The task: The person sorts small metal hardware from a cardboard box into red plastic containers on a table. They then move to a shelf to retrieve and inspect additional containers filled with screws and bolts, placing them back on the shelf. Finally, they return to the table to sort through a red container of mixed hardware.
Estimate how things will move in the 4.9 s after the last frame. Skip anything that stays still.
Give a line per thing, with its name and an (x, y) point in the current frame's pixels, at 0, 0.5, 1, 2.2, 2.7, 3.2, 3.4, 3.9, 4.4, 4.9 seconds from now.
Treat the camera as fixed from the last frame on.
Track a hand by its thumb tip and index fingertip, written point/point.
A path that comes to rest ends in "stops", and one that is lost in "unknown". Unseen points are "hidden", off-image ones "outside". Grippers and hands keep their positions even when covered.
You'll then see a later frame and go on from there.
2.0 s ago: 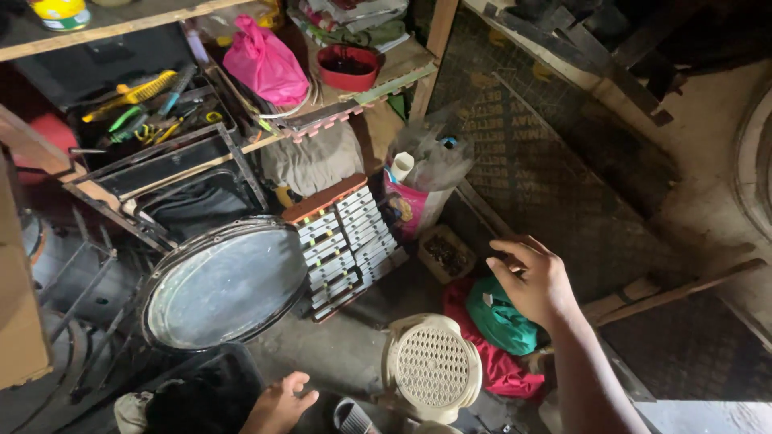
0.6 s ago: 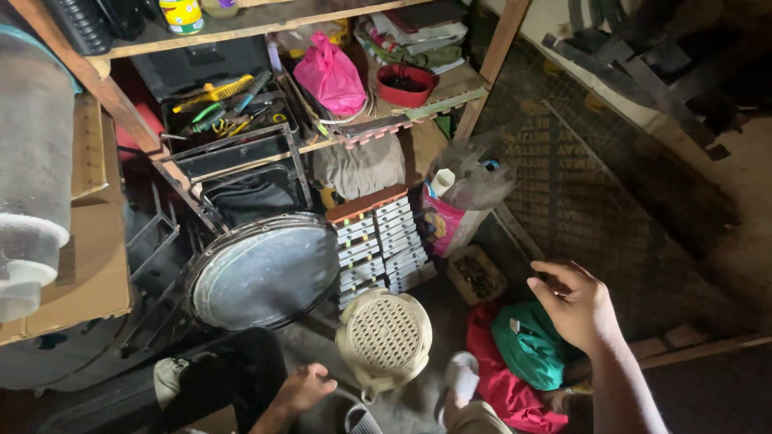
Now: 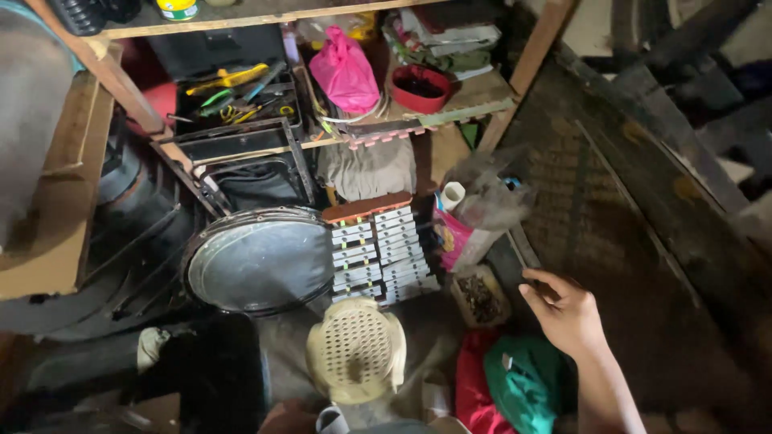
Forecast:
oval red tub of dark bolts: hidden hidden hidden outside outside outside outside outside (366, 43) (300, 96)
oval red tub of metal rings and blue parts: hidden hidden hidden outside outside outside outside (377, 19) (379, 73) (349, 124)
right hand: (523, 290)/(524, 277) (560, 269)/(551, 254) (567, 265)/(558, 256) (463, 201)/(459, 196) (372, 20)/(377, 3) outside outside (400, 10)/(398, 25) (393, 47)/(356, 54) (371, 108)/(333, 117)

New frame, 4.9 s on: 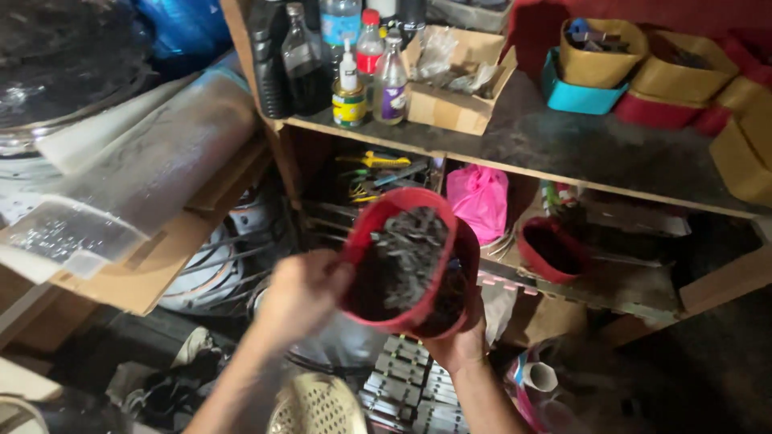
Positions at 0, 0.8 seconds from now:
oval red tub of dark bolts: (398, 262) (192, 393)
oval red tub of metal rings and blue parts: (444, 289) (423, 340)
left hand: (347, 271)/(341, 287) (138, 418)/(153, 421)
right hand: (475, 287)/(433, 268) (473, 369)/(412, 317)

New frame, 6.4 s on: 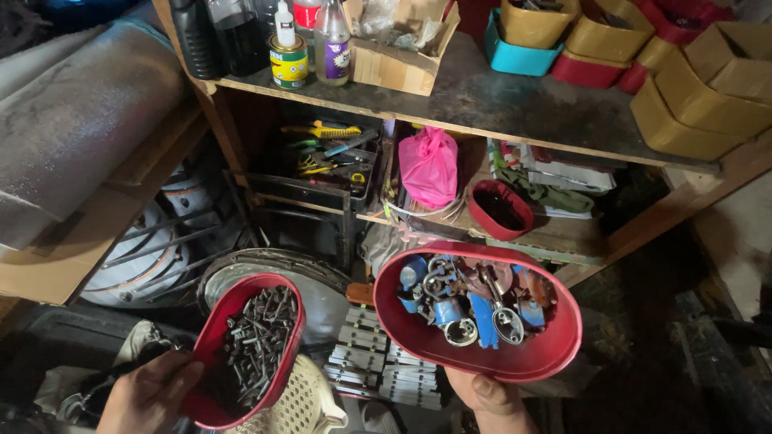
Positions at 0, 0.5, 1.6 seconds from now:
oval red tub of dark bolts: (247, 350) (279, 343) (417, 274)
oval red tub of metal rings and blue parts: (478, 310) (427, 301) (416, 296)
left hand: (198, 370)/(202, 367) (220, 357)/(223, 359) (392, 294)/(392, 267)
right hand: outside/(485, 376) (457, 335)/(435, 295) (465, 274)/(428, 260)

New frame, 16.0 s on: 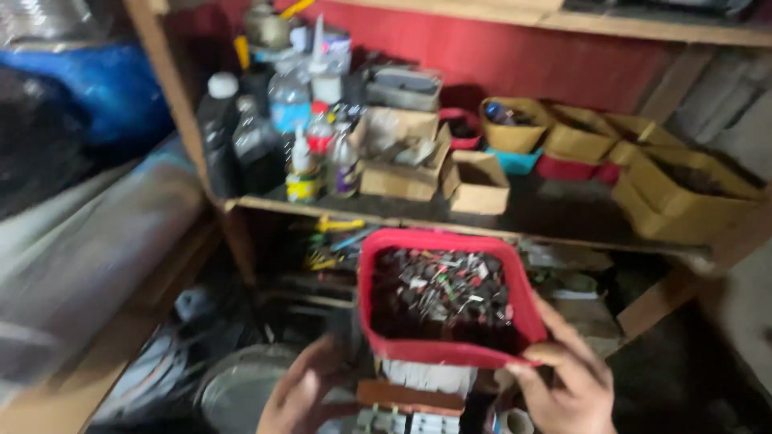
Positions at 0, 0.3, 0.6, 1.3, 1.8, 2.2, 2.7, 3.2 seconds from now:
square red container of mixed hardware: (446, 298) (372, 394) outside outside outside outside outside outside
left hand: (312, 374)/(342, 335) outside/(317, 399) outside outside outside outside outside outside
right hand: (508, 354)/(527, 357) outside outside outside outside outside outside outside

